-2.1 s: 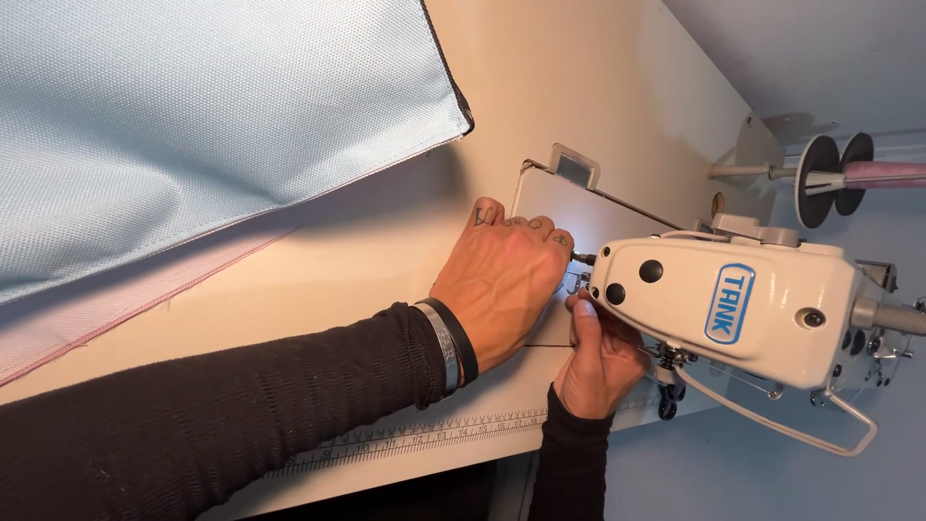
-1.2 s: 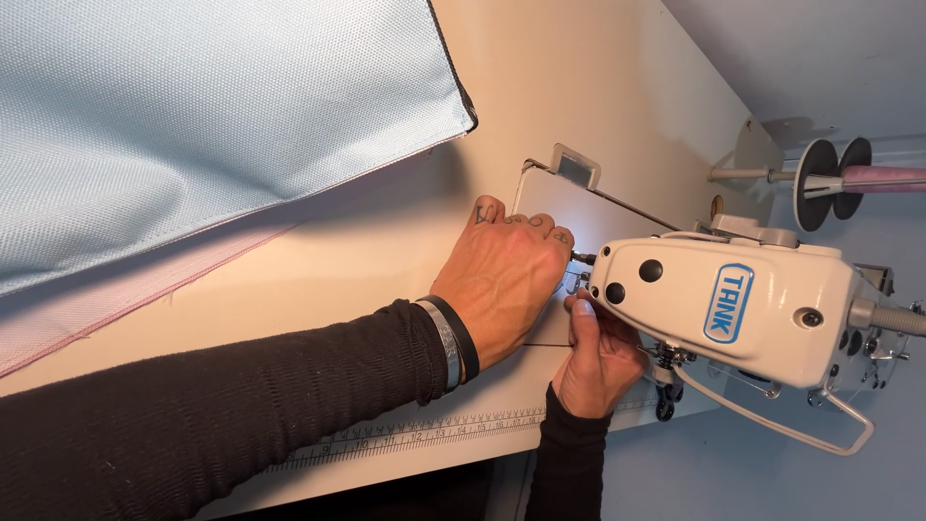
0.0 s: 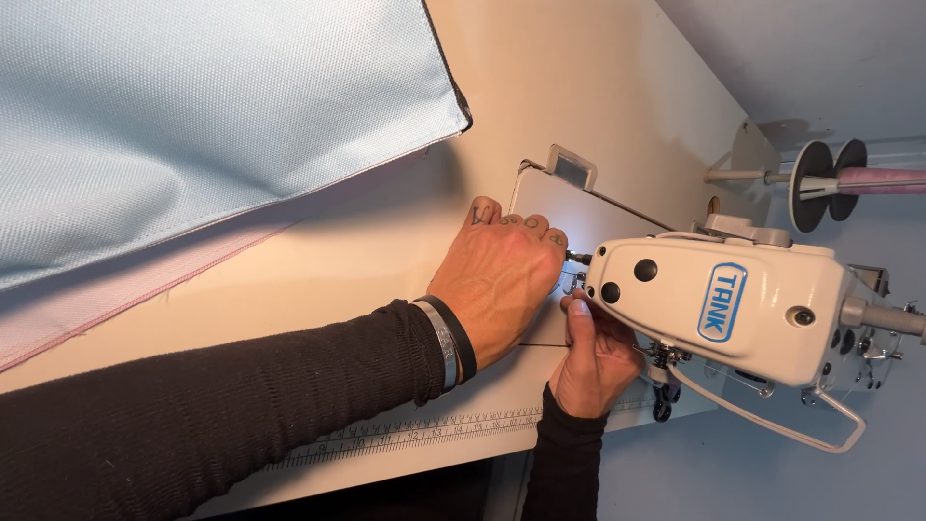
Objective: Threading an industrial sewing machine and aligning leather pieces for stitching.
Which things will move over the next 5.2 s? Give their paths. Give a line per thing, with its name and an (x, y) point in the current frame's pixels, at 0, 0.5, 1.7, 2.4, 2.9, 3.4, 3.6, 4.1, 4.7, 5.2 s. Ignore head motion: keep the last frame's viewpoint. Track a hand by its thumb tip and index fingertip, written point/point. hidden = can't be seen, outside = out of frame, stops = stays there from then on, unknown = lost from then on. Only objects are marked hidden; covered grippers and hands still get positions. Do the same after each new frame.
right hand: (579, 307)/(588, 292) (579, 307)/(590, 291) (579, 305)/(591, 290) (568, 301)/(586, 280) (538, 312)/(549, 283) stops

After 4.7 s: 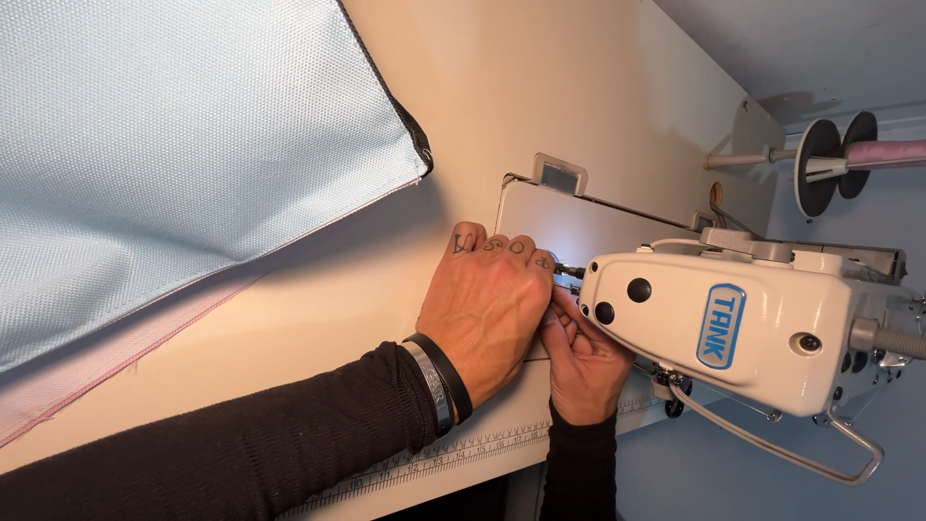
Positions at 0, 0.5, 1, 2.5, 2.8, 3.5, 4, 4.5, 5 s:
thin pink sewing thread: hidden hidden hidden hidden hidden hidden (640, 489) outside outside
left hand: (529, 301)/(525, 286) (527, 306)/(526, 286) (525, 308)/(527, 291) (525, 308)/(526, 283) (525, 310)/(525, 283) (534, 315)/(519, 313) (639, 484)/(604, 481) outside outside
right hand: (545, 318)/(557, 288) (548, 317)/(562, 288) (555, 313)/(582, 281) (557, 314)/(581, 286) (557, 315)/(584, 283) (557, 350)/(563, 340) (621, 481)/(650, 449) outside outside

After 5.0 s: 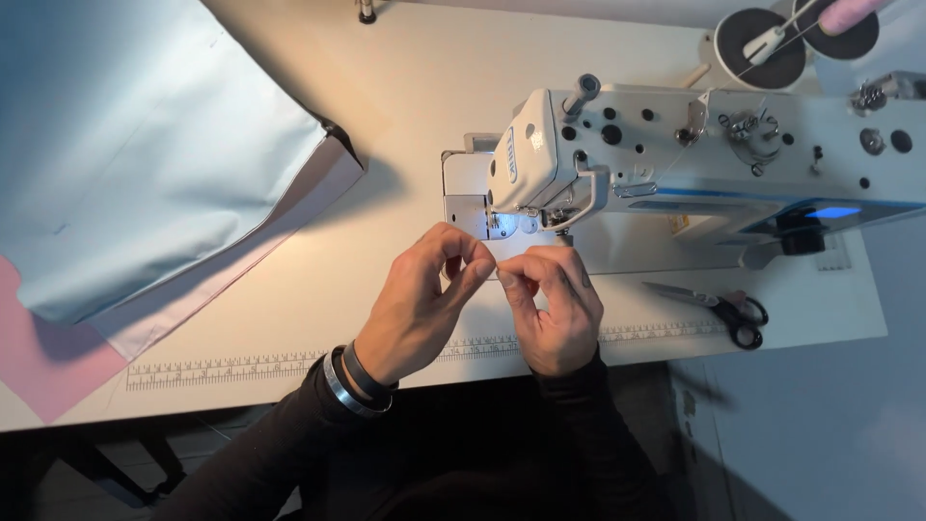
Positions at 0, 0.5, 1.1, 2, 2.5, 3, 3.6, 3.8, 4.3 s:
thin pink sewing thread: (496, 266) (456, 194) hidden hidden hidden hidden hidden hidden hidden
left hand: (491, 265)/(479, 272) (462, 204)/(457, 201) (462, 192)/(464, 185) (463, 222)/(451, 188) (452, 222)/(444, 190) (454, 237)/(441, 194) (451, 233)/(439, 194) (449, 227)/(435, 192) (451, 221)/(438, 191)
right hand: (500, 267)/(510, 265) (516, 247)/(526, 230) (500, 224)/(515, 194) (496, 230)/(516, 198) (492, 226)/(513, 194) (495, 227)/(509, 201) (491, 227)/(503, 199) (496, 228)/(505, 202) (500, 229)/(510, 202)

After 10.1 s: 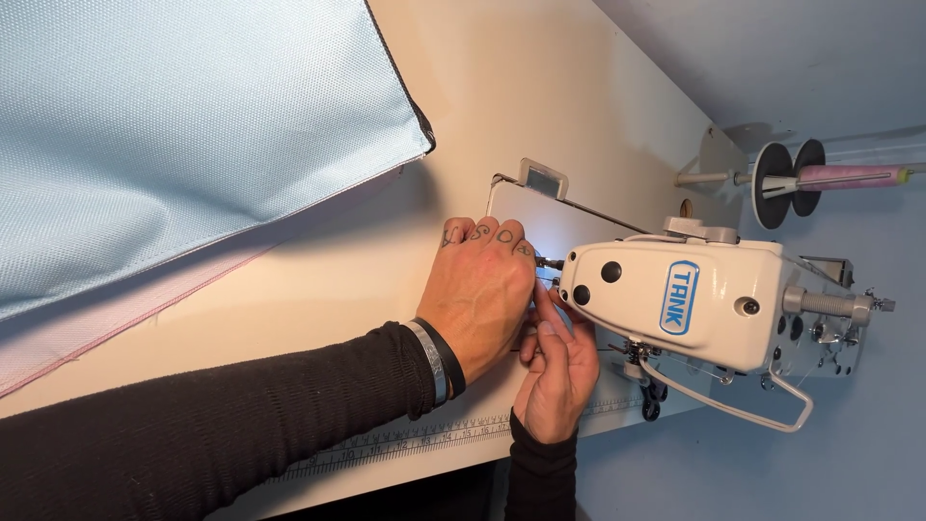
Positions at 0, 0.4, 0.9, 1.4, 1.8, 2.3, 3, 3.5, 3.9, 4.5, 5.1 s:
left hand: (522, 305)/(514, 273) (518, 307)/(516, 273) (522, 310)/(517, 274) (520, 316)/(517, 273) (519, 311)/(516, 274) (519, 313)/(515, 273) (520, 311)/(515, 278) (520, 312)/(515, 279) (521, 314)/(512, 278) (524, 303)/(516, 282) (537, 300)/(529, 298)
right hand: (550, 324)/(556, 291) (550, 324)/(557, 292) (551, 324)/(557, 293) (550, 324)/(556, 292) (548, 325)/(554, 296) (548, 327)/(553, 295) (548, 329)/(555, 296) (544, 331)/(548, 298) (544, 331)/(554, 294) (556, 337)/(560, 304) (558, 338)/(546, 314)

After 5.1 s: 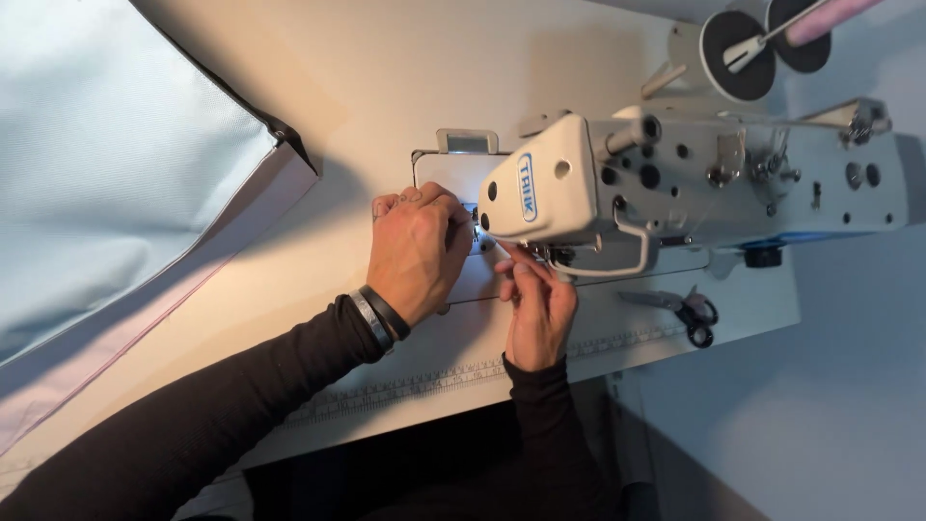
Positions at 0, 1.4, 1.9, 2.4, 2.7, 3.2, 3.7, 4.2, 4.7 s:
black-handled scissors: (677, 305) (677, 305) (677, 305) (677, 305) (668, 315) (675, 328) (564, 419) (532, 424) (532, 423)
thin pink sewing thread: hidden hidden hidden hidden (481, 317) (514, 394) (503, 369) (500, 359) (494, 352)
left hand: (465, 233)/(459, 234) (479, 236)/(471, 234) (474, 234)/(468, 233) (473, 239)/(466, 238) (478, 322)/(468, 321) (507, 405)/(495, 402) (502, 388)/(498, 382) (504, 390)/(498, 386) (491, 377)/(486, 372)
right hand: (522, 264)/(506, 244) (491, 241)/(498, 200) (494, 242)/(497, 206) (521, 266)/(546, 253) (692, 344)/(688, 321) (703, 360)/(708, 339) (581, 476)/(565, 454) (550, 484)/(540, 469) (548, 482)/(549, 474)

